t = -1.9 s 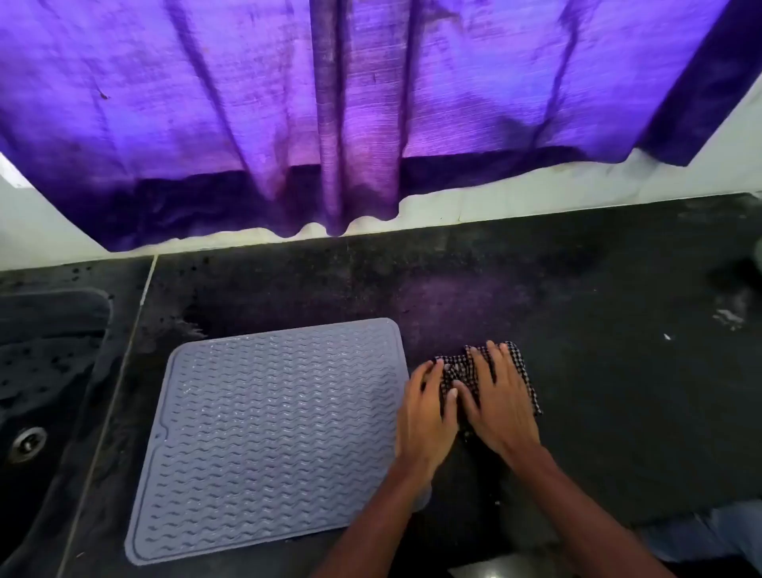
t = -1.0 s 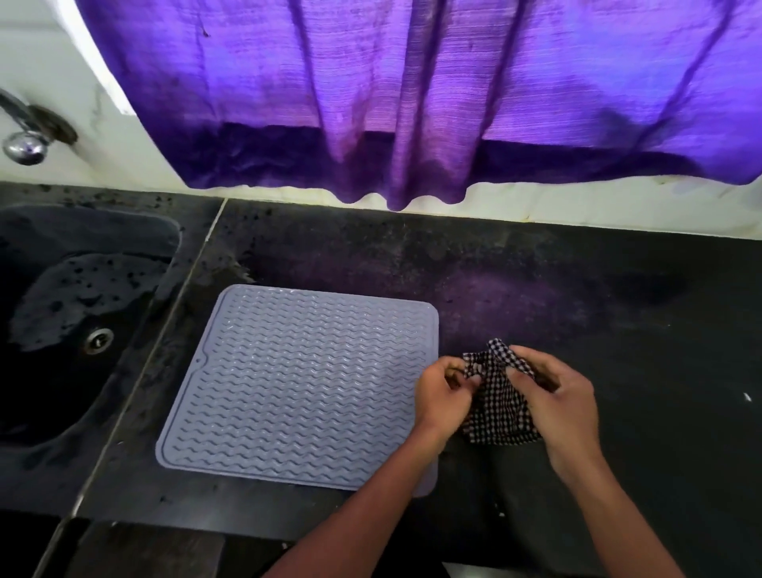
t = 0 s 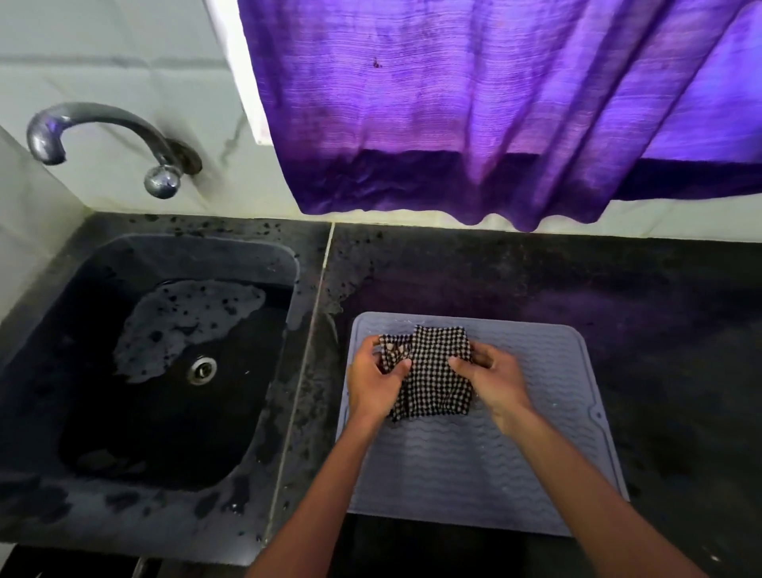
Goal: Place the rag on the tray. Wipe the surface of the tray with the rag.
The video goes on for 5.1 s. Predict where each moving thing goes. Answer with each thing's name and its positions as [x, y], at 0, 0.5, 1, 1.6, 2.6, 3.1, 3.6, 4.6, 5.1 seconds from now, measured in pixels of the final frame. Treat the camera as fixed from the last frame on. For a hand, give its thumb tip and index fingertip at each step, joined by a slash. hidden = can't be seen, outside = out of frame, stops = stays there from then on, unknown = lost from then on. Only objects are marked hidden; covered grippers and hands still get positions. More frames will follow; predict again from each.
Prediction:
black-and-white checkered rag: [426, 372] [407, 368] [409, 347] [388, 334] [387, 335] [393, 325] [349, 326] [429, 326] [567, 341]
left hand: [409, 361]/[395, 342] [387, 349]/[391, 347] [375, 382]/[378, 367] [375, 388]/[376, 373] [365, 392]/[365, 377] [388, 412]/[382, 384] [390, 427]/[384, 408] [398, 409]/[377, 373] [401, 409]/[378, 371]
right hand: [450, 361]/[456, 346] [400, 373]/[417, 342] [428, 376]/[419, 336] [395, 344]/[402, 313] [387, 352]/[405, 318] [394, 324]/[397, 300] [349, 325]/[355, 305] [434, 346]/[425, 318] [579, 364]/[588, 326]

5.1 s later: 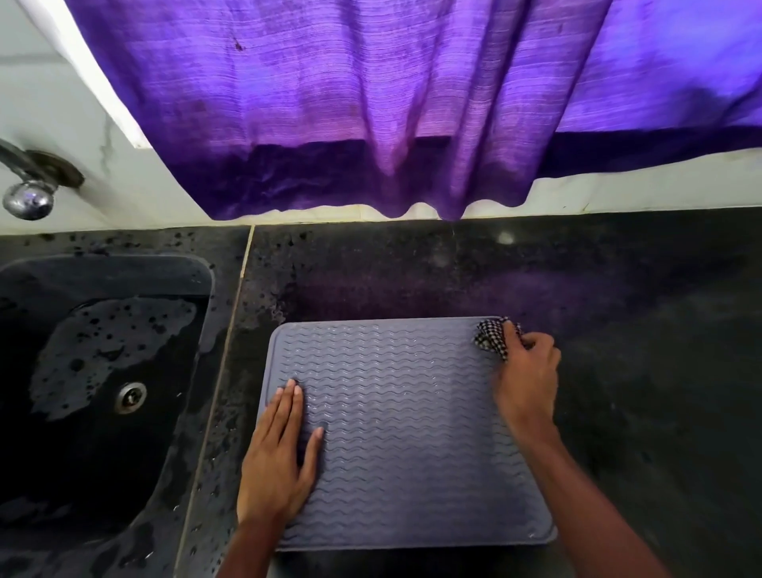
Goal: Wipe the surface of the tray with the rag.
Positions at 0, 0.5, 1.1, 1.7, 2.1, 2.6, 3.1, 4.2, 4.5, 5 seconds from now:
black-and-white checkered rag: [495, 337] [377, 339] [455, 326] [429, 346] [517, 335] [389, 337] [283, 345] [251, 347] [301, 321] [256, 352]
left hand: [318, 431]/[295, 390] [318, 430]/[295, 388] [318, 430]/[295, 391] [319, 431]/[294, 392] [318, 430]/[295, 390] [318, 430]/[296, 390] [313, 434]/[297, 406] [297, 445]/[289, 424] [285, 429]/[286, 412] [277, 439]/[276, 446]
right hand: [507, 361]/[516, 319] [396, 356]/[382, 316] [464, 347]/[470, 308] [448, 372]/[437, 324] [523, 356]/[535, 319] [388, 355]/[408, 319] [281, 343]/[283, 326] [255, 362]/[265, 340] [293, 327]/[302, 316] [250, 359]/[263, 347]

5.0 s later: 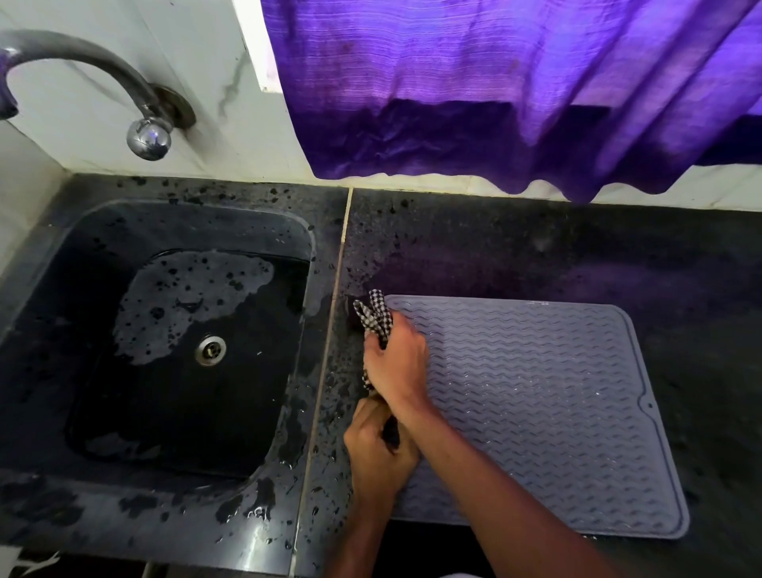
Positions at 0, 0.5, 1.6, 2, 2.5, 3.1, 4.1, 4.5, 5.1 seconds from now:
black-and-white checkered rag: [375, 322] [393, 326] [453, 388] [442, 364] [573, 369] [534, 361] [590, 375] [664, 400] [643, 402]
left hand: [404, 413]/[401, 420] [389, 400]/[387, 413] [399, 383]/[397, 366] [420, 384]/[406, 354] [422, 383]/[406, 352] [439, 388]/[409, 347] [437, 387]/[410, 348] stops
right hand: [371, 329]/[380, 318] [390, 321]/[390, 325] [449, 388]/[446, 353] [459, 388]/[453, 342] [589, 399]/[594, 361] [542, 386]/[555, 343] [613, 383]/[586, 362] [681, 396]/[644, 391] [662, 402]/[620, 402]

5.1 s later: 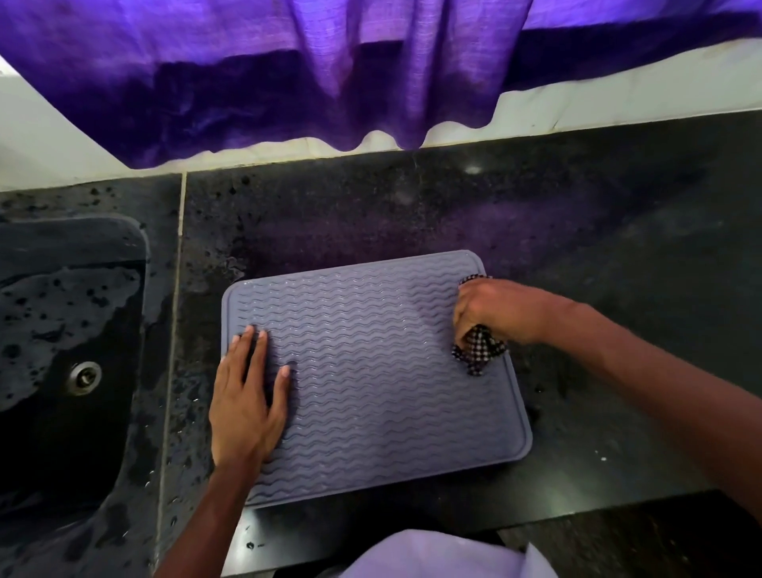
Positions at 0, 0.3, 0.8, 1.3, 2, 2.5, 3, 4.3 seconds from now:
black-and-white checkered rag: [479, 340] [512, 328] [422, 336] [501, 313] [526, 302] [449, 332] [428, 284] [423, 293]
right hand: [494, 336]/[460, 344] [533, 315]/[492, 318] [447, 356]/[425, 313] [510, 327]/[504, 285] [531, 318]/[537, 278] [476, 355]/[448, 319] [439, 290]/[426, 275] [431, 294]/[414, 279]

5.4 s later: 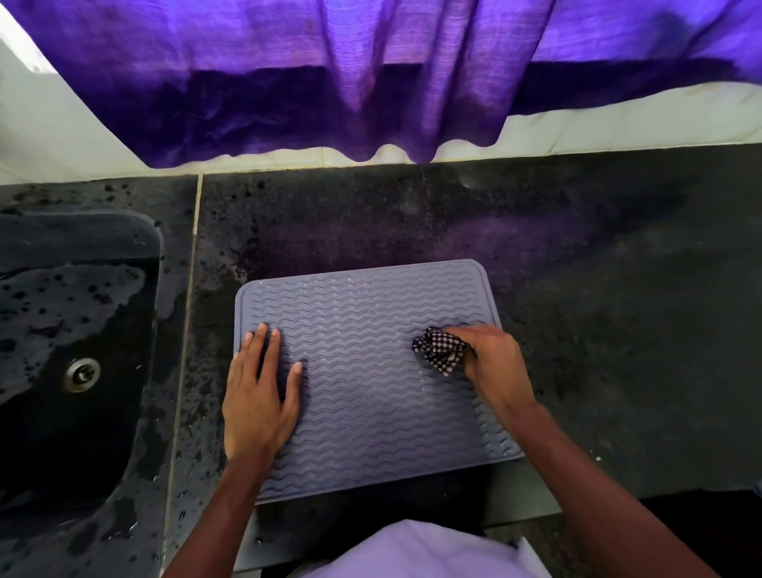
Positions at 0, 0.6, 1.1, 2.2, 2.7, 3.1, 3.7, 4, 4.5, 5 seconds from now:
black-and-white checkered rag: [441, 349] [435, 343] [363, 360] [304, 297] [332, 291] [365, 282] [419, 287] [438, 279] [436, 300] [407, 296]
left hand: [295, 366]/[271, 333] [278, 363]/[266, 340] [269, 363]/[263, 341] [277, 365]/[264, 342] stops
right hand: [460, 357]/[440, 337] [449, 361]/[430, 329] [393, 379]/[362, 346] [324, 304]/[297, 282] [342, 294]/[317, 274] [374, 284]/[352, 267] [420, 288]/[410, 277] [448, 286]/[432, 262] [445, 307]/[427, 285] [404, 299]/[395, 283]

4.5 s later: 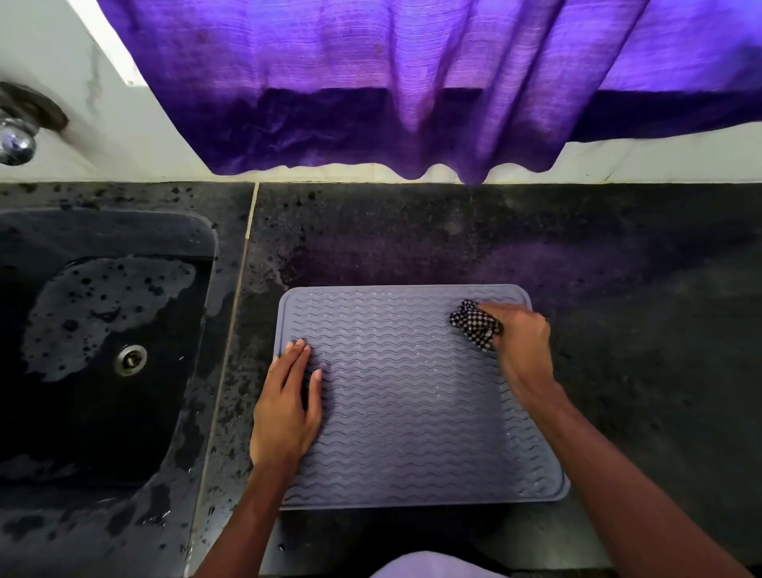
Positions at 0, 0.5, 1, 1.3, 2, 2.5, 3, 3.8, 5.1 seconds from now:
black-and-white checkered rag: [476, 324] [448, 318] [391, 317] [368, 324] [294, 325] [297, 347] [323, 351] [395, 345] [494, 341]
left hand: [316, 373]/[305, 349] [316, 372]/[304, 348] [317, 373]/[304, 348] [317, 372]/[304, 348] [312, 372]/[303, 350] [273, 400]/[272, 360] [296, 379]/[292, 349] [308, 376]/[303, 347] [306, 378]/[303, 347]
right hand: [486, 333]/[469, 308] [444, 320]/[437, 303] [395, 326]/[385, 303] [372, 326]/[364, 309] [306, 314]/[292, 299] [314, 342]/[295, 328] [331, 347]/[319, 332] [407, 345]/[392, 323] [523, 352]/[493, 321]

